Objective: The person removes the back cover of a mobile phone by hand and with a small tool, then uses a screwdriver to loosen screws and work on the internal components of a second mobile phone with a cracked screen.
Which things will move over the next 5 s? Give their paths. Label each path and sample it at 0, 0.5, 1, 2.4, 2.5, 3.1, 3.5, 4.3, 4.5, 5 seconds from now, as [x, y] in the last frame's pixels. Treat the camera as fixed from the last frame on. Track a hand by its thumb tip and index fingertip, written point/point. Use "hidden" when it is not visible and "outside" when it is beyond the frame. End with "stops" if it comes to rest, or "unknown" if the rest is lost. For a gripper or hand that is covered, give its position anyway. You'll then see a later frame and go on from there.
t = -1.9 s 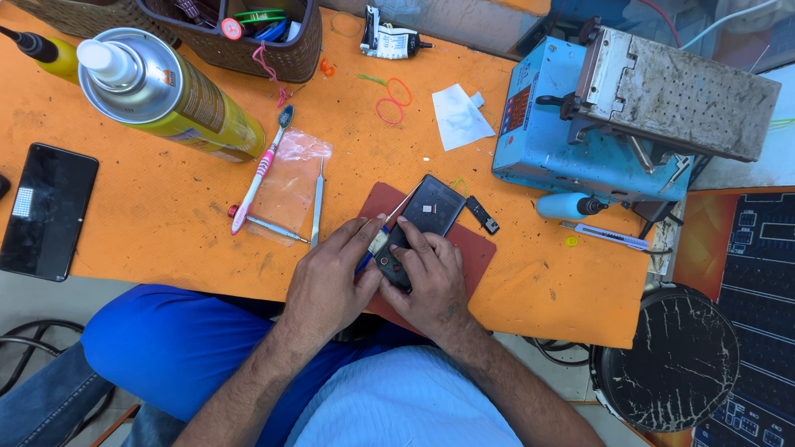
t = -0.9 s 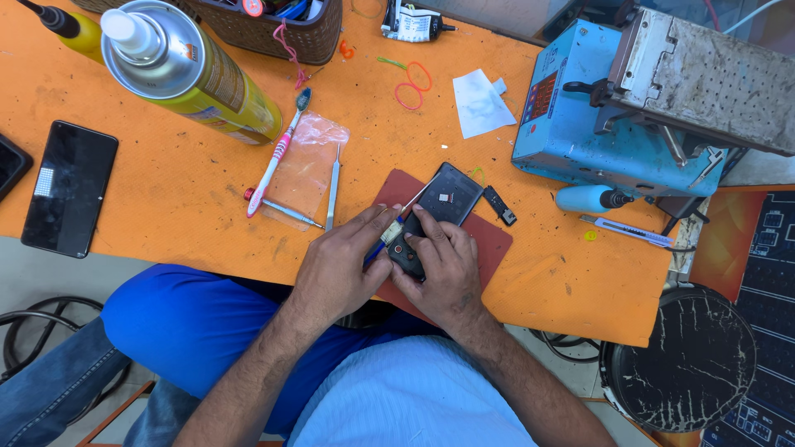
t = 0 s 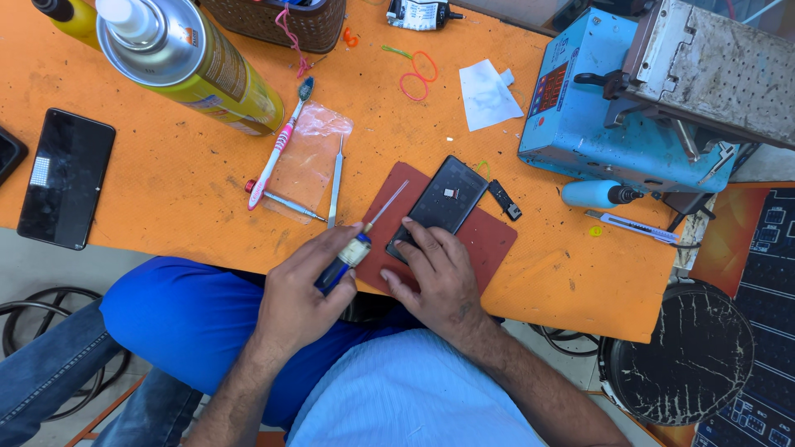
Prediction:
blue and yellow screwdriver: [355, 251] [343, 247] [330, 243] [328, 247] [328, 251] [356, 356] [348, 396] [293, 313] [296, 311] [300, 306]
dark phone with rear camera lenses: [439, 209] [433, 208] [407, 248] [407, 251] [414, 248] [428, 242] stops
left hand: [349, 273]/[356, 225] [344, 268]/[338, 221] [334, 258]/[323, 218] [333, 264]/[320, 224] [334, 266]/[321, 226] [354, 387]/[370, 336] [334, 424]/[363, 378] [290, 338]/[295, 288] [293, 338]/[299, 289] [298, 332]/[296, 284]
right hand: [380, 269]/[395, 234] [405, 266]/[361, 239] [388, 290]/[343, 254] [406, 281]/[394, 221] [408, 278]/[405, 215] [437, 326]/[432, 311] [521, 322]/[535, 309] [366, 271]/[364, 261] [367, 271]/[368, 263] [378, 290]/[383, 287]

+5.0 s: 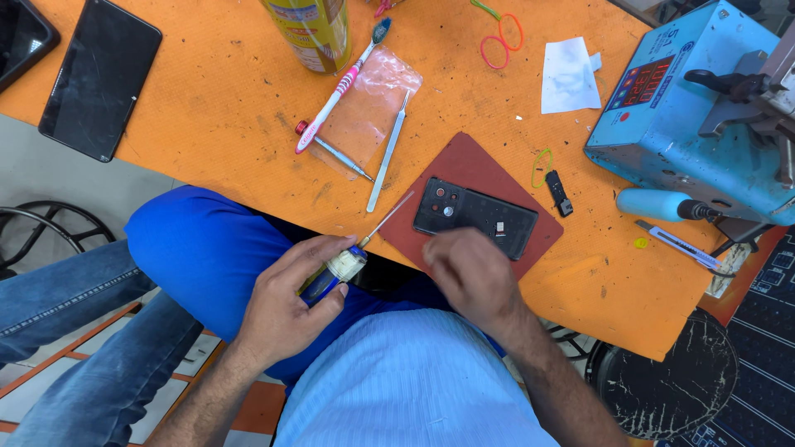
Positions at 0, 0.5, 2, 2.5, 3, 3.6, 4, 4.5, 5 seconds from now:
blue and yellow screwdriver: [348, 263] [368, 281] [383, 275] [387, 267] [384, 272] [380, 282] [387, 272] [392, 261] [393, 257]
left hand: [341, 289]/[348, 240] [365, 308]/[371, 255] [382, 297]/[381, 249] [385, 289]/[384, 241] [383, 295]/[381, 245] [378, 305]/[377, 257] [386, 296]/[386, 247] [391, 285]/[390, 235] [392, 281]/[392, 230]
right hand: [428, 261]/[435, 258] [410, 228]/[429, 209] [415, 228]/[434, 219] [416, 227]/[434, 218] [417, 226]/[435, 213] [417, 229]/[436, 203] [415, 230]/[439, 197] [417, 230]/[431, 205] [410, 221]/[424, 192]

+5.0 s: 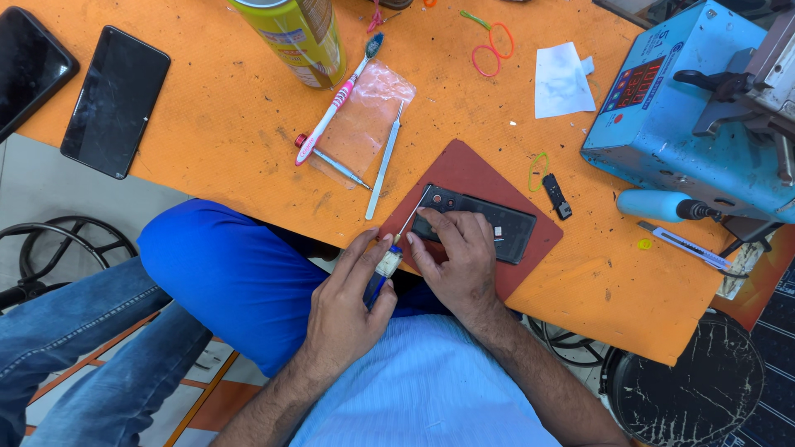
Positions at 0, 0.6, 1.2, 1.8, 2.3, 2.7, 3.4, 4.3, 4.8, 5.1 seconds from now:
blue and yellow screwdriver: [388, 263] [380, 271] [380, 272] [383, 263] [385, 258] [384, 256] [385, 255] [385, 252] [358, 233] [354, 237]
left hand: [387, 287]/[385, 236] [378, 294]/[378, 243] [379, 292]/[376, 246] [382, 284]/[382, 236] [379, 281]/[388, 232] [377, 280]/[387, 231] [378, 277]/[387, 228] [375, 274]/[391, 226] [356, 260]/[363, 208] [361, 263]/[354, 210]
right hand: [402, 228]/[415, 199] [401, 227]/[414, 196] [400, 226]/[415, 194] [402, 227]/[414, 193] [403, 226]/[418, 196] [405, 229]/[418, 200] [405, 228]/[420, 198] [405, 229]/[418, 200] [424, 264]/[435, 218] [456, 262]/[440, 207]

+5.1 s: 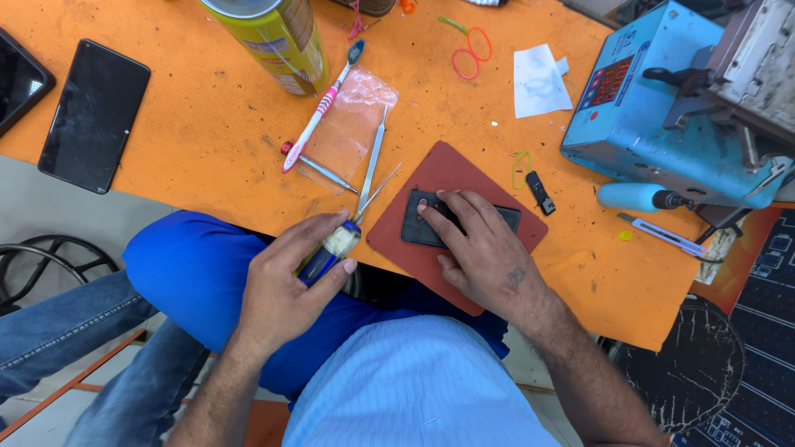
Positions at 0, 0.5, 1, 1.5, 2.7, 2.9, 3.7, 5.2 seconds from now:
blue and yellow screwdriver: [342, 241] [339, 266] [366, 311] [347, 308] [360, 284] [360, 284] [366, 278] [375, 268]
dark phone with rear camera lenses: [461, 225] [458, 206] stops
left hand: [350, 266]/[341, 214] [346, 290]/[340, 240] [366, 340]/[377, 289] [341, 331]/[356, 288] [352, 308]/[360, 261] [352, 307]/[362, 263] [358, 303]/[369, 256] [365, 292]/[378, 244]
right hand: [444, 261]/[426, 207] [459, 244]/[413, 215] [454, 274]/[444, 259] [535, 252]/[535, 250] [400, 231]/[432, 208] [409, 239]/[438, 219] [407, 241]/[438, 220] [408, 241]/[445, 207]

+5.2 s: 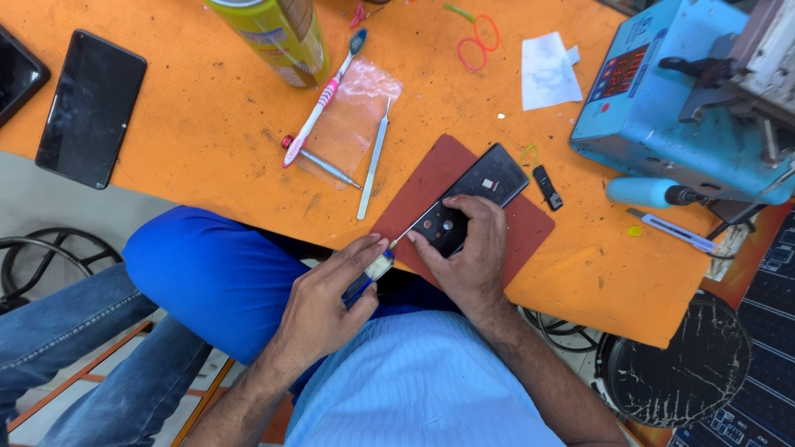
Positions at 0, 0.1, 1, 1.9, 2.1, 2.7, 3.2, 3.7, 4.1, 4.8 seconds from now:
blue and yellow screwdriver: [379, 266] [376, 267] [361, 276] [374, 311] [381, 317] [388, 314] [385, 308] [376, 279] [370, 277] [363, 280]
left hand: [369, 290]/[382, 241] [368, 291]/[379, 242] [355, 296]/[363, 250] [372, 340]/[382, 285] [376, 348]/[392, 295] [384, 342]/[399, 294] [380, 340]/[395, 288] [372, 304]/[380, 255] [364, 301]/[373, 255] [364, 303]/[364, 254]
right hand: [413, 238]/[451, 203] [412, 237]/[451, 202] [412, 228]/[450, 185] [441, 276]/[433, 267] [464, 278]/[461, 274] [466, 305]/[471, 282] [515, 253]/[520, 255] [494, 239]/[496, 206] [476, 255]/[437, 209] [481, 236]/[434, 186]

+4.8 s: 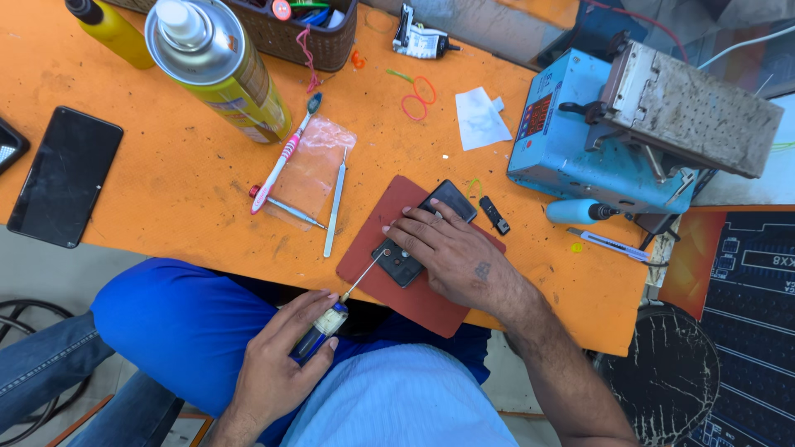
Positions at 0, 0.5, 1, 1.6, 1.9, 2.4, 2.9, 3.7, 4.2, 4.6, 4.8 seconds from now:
blue and yellow screwdriver: [330, 320] [334, 318] [343, 315] [395, 198] [394, 188] [376, 159] [356, 180] [281, 274] [293, 303] [329, 357] [339, 371]
dark phone with rear camera lenses: [424, 233] [413, 227] [407, 227] [426, 224] [425, 226] [413, 188] [419, 186] [406, 189] stops
phone with cracked screen: hidden hidden hidden hidden hidden outside [791, 351] [426, 284] [418, 280] stops
left hand: [332, 343]/[331, 295] [335, 342]/[333, 294] [346, 338]/[346, 290] [415, 261]/[418, 201] [410, 260]/[417, 195] [401, 222]/[400, 167] [395, 234]/[390, 181] [327, 307]/[308, 266] [326, 333]/[274, 276] [331, 382]/[326, 327] [335, 399]/[343, 340]
right hand: [438, 272]/[391, 229] [402, 258]/[388, 198] [687, 217]/[629, 191] outside/[768, 292] outside outside [781, 372]/[761, 340] [441, 318]/[435, 297] [446, 339]/[455, 268] [444, 339]/[435, 268] [438, 338]/[425, 284]

